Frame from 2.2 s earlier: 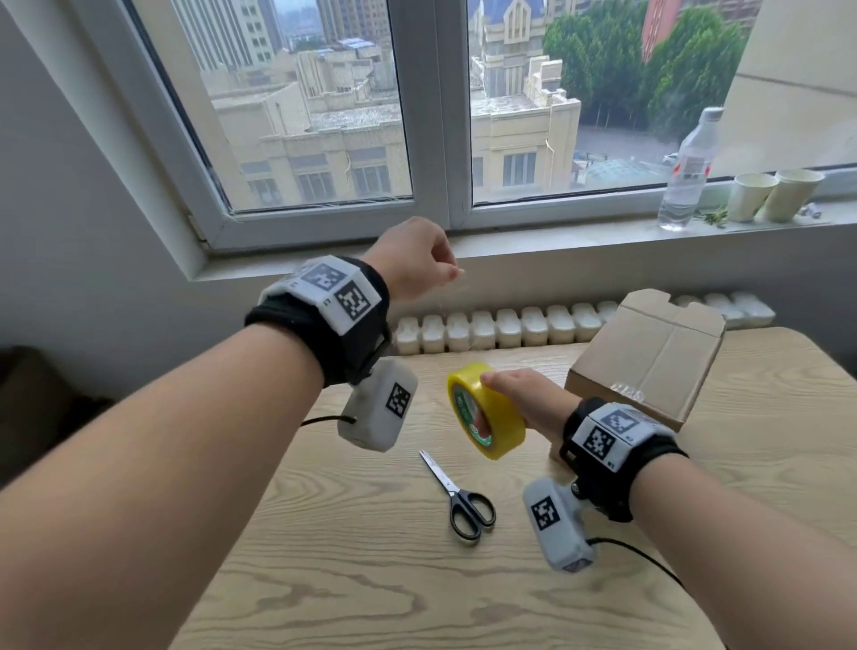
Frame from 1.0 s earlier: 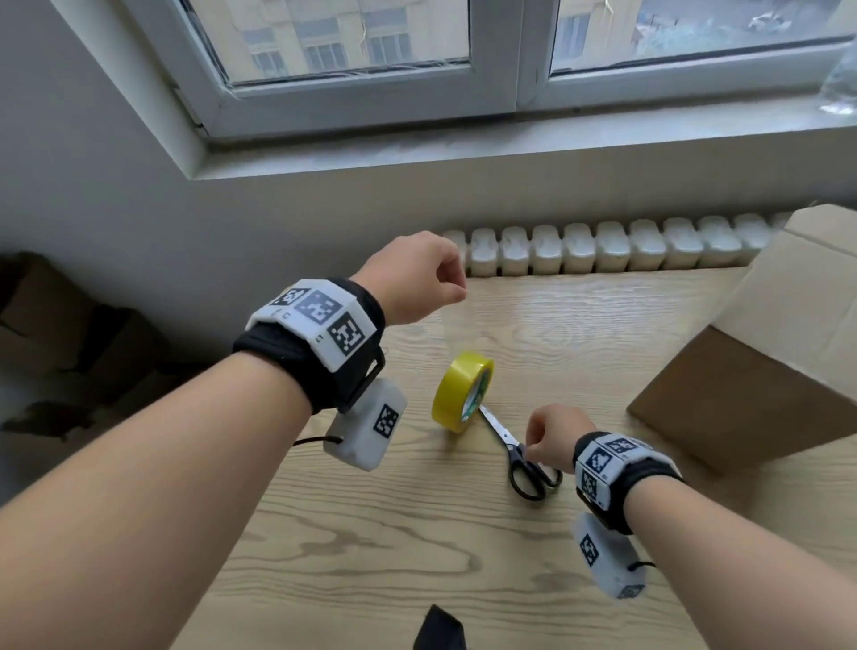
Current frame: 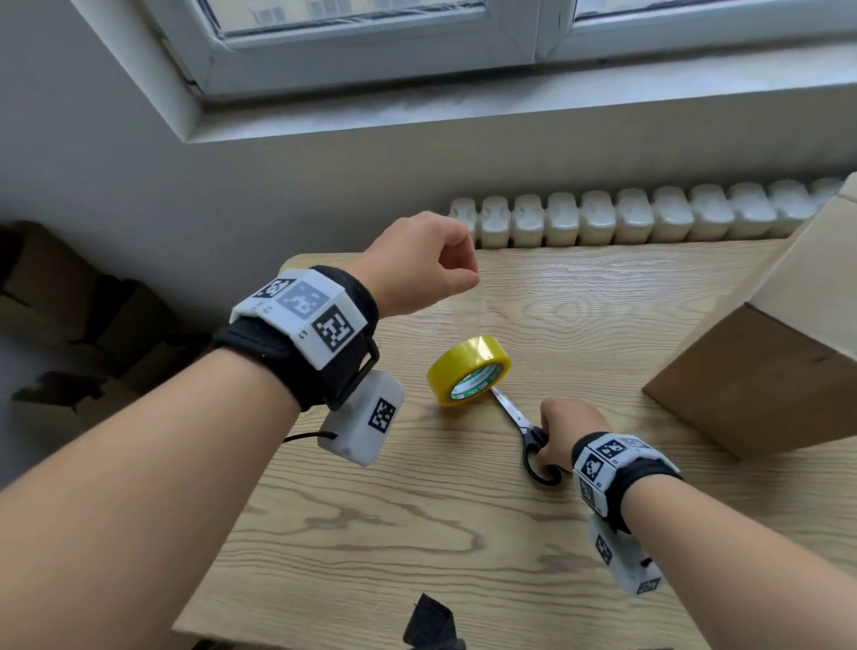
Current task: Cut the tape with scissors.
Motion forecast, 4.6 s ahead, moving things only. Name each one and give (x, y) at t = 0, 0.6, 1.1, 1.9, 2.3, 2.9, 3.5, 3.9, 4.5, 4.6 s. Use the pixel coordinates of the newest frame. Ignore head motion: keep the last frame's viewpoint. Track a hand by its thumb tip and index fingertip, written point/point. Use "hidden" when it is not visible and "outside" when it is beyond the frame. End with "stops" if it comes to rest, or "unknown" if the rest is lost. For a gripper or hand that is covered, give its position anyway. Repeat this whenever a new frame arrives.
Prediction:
yellow tape roll: (469, 371) (476, 377) (485, 379) (486, 404) (481, 396) (499, 409) (486, 407) (483, 395) (458, 388) (456, 387)
black-handled scissors: (529, 432) (570, 410) (562, 372) (522, 369) (533, 361) (531, 373) (512, 370) (512, 370) (458, 354) (451, 353)
left hand: (478, 272)/(472, 274) (493, 285)/(497, 255) (494, 275)/(491, 279) (479, 302)/(482, 304) (477, 304)/(482, 305) (498, 310)/(502, 313) (445, 294)/(447, 297) (426, 244)/(426, 246) (343, 272)/(341, 274) (338, 274)/(335, 276)
right hand: (539, 450)/(546, 428) (580, 418)/(581, 397) (569, 412)/(568, 366) (544, 381)/(523, 356) (556, 368)/(530, 349) (548, 379)/(532, 362) (523, 364)/(514, 359) (524, 380)/(516, 359) (474, 364)/(464, 343) (468, 364)/(459, 341)

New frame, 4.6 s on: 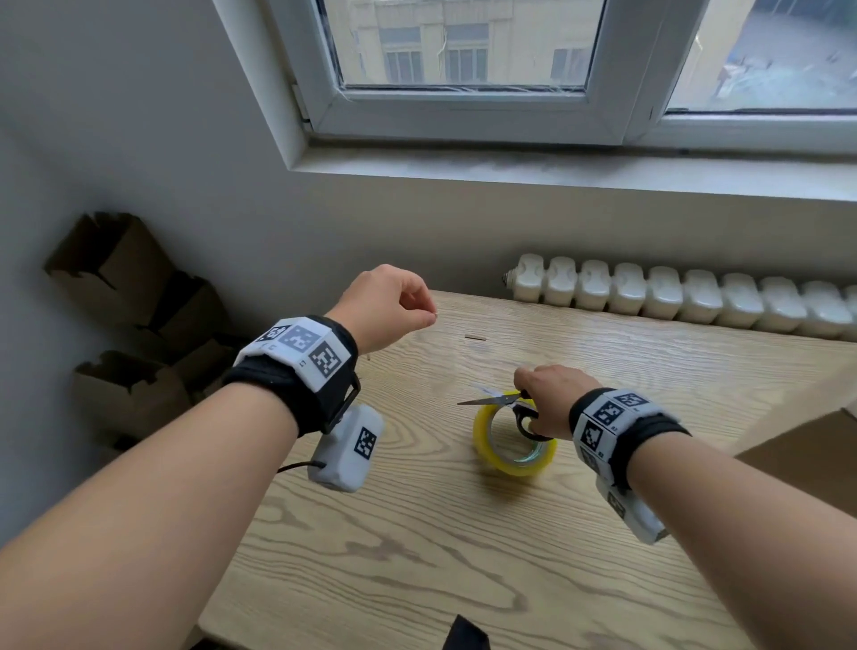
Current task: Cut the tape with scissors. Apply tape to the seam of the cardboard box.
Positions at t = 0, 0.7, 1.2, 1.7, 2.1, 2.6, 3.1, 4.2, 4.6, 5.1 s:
black-handled scissors: (512, 402) (515, 425) stops
strip of clear tape: hidden (455, 356) (601, 351) (849, 406) outside outside outside outside stops
left hand: (436, 315)/(435, 316) (455, 312)/(454, 315) (616, 313)/(607, 312) outside outside outside outside/(856, 389) (852, 400)/(846, 395) stops
right hand: (533, 417)/(525, 393) (528, 411)/(517, 390) (614, 405)/(601, 350) (810, 456)/(825, 447) outside outside outside outside outside outside

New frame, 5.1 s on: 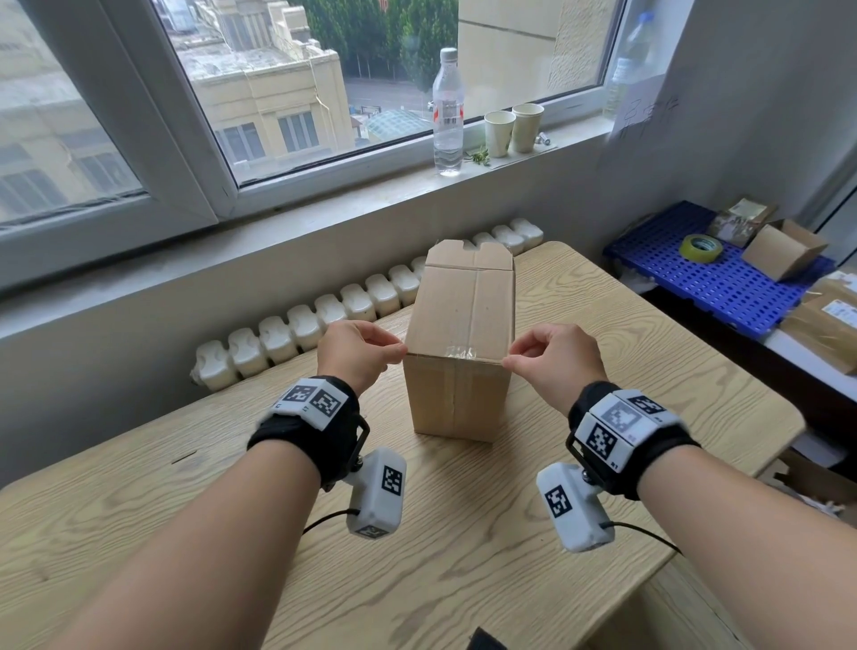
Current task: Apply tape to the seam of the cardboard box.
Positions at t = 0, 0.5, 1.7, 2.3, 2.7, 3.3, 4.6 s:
left hand: (406, 347)/(399, 346) (406, 352)/(393, 346) (396, 336)/(407, 325) (445, 369)/(442, 357) (419, 368)/(433, 353) (419, 352)/(419, 342) (410, 335)/(411, 347)
right hand: (504, 359)/(511, 357) (503, 352)/(518, 356) (516, 335)/(513, 333) (479, 365)/(475, 353) (506, 363)/(481, 350) (509, 357)/(501, 351) (513, 340)/(517, 365)

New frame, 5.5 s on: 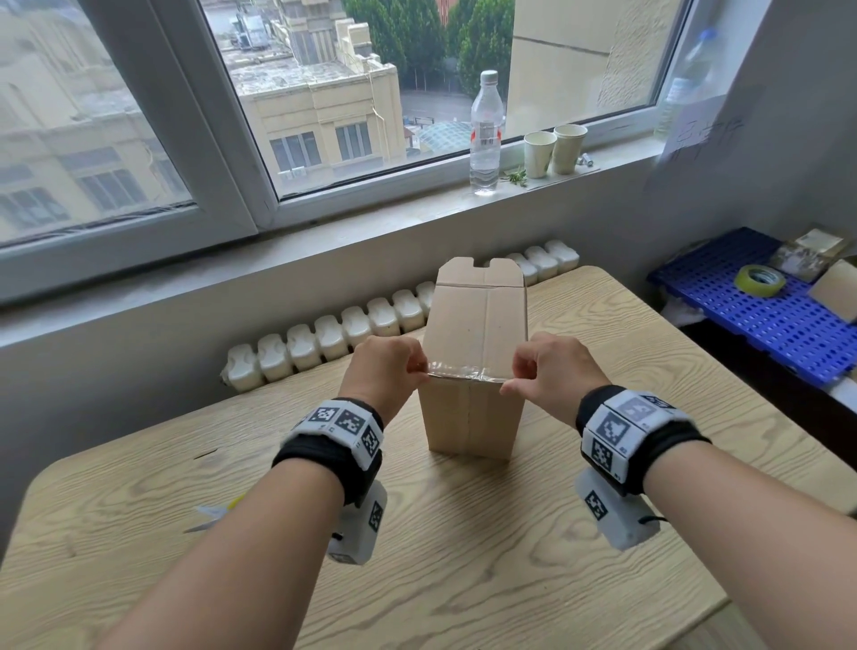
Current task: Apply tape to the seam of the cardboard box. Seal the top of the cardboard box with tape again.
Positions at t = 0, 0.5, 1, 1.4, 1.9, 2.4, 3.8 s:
cardboard box: (475, 358) (475, 358) (475, 358) (478, 354) (448, 343) (452, 384) (445, 348)
left hand: (428, 373)/(426, 367) (472, 381)/(466, 369) (433, 374)/(448, 371) (433, 395)/(439, 367) (416, 353)/(430, 317) (380, 400)/(354, 377) (322, 395)/(326, 387)
right hand: (500, 389)/(519, 383) (483, 385)/(498, 378) (519, 385)/(501, 382) (506, 352)/(531, 331) (502, 378)/(505, 352) (506, 384)/(516, 402) (431, 442)/(435, 464)

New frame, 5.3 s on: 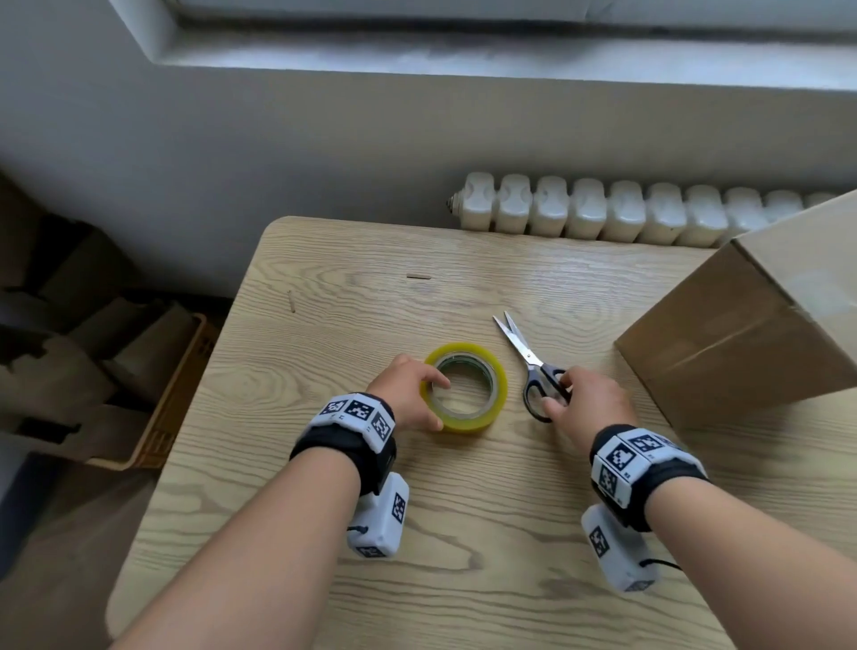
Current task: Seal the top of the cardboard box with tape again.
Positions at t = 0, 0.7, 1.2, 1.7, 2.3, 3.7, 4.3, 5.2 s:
yellow tape roll: (463, 387) (552, 386) hidden hidden hidden hidden hidden outside
black-handled scissors: (536, 366) (555, 415) stops
left hand: (442, 427)/(448, 385) (501, 371)/(491, 367) (594, 281)/(592, 269) (626, 308)/(643, 288) (639, 304)/(642, 301) (576, 356)/(589, 295) (581, 366)/(593, 293) (619, 335)/(621, 318)
right hand: (547, 396)/(561, 387) (531, 400)/(526, 321) (651, 305)/(641, 271) (692, 312)/(672, 296) (673, 328)/(669, 278) (663, 289)/(624, 312) (671, 328)/(668, 337) (629, 338)/(622, 322)

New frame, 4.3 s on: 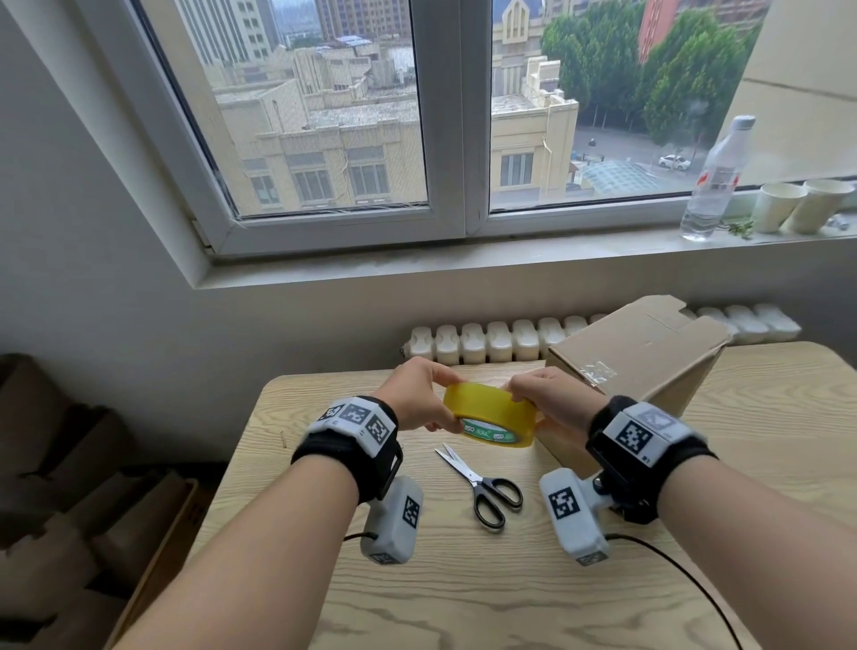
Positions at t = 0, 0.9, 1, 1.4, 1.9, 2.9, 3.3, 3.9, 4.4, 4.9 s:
yellow tape roll: (490, 414) (515, 445) (518, 442) (519, 438) (517, 443) (520, 440) (523, 436) (507, 428) (496, 433) (491, 434)
left hand: (463, 431)/(468, 388) (481, 409)/(485, 400) (483, 408)/(489, 401) (484, 404)/(489, 400) (476, 402)/(481, 410) (487, 416)/(482, 417) (474, 391)/(460, 404) (479, 447)/(484, 406) (472, 444)/(472, 415) (467, 439)/(468, 409)
right hand: (507, 400)/(502, 404) (489, 410)/(489, 403) (489, 408)/(489, 402) (488, 409)/(490, 402) (491, 410)/(487, 404) (491, 418)/(483, 411) (509, 413)/(504, 406) (481, 399)/(488, 399) (487, 432)/(491, 433) (495, 436)/(491, 437)

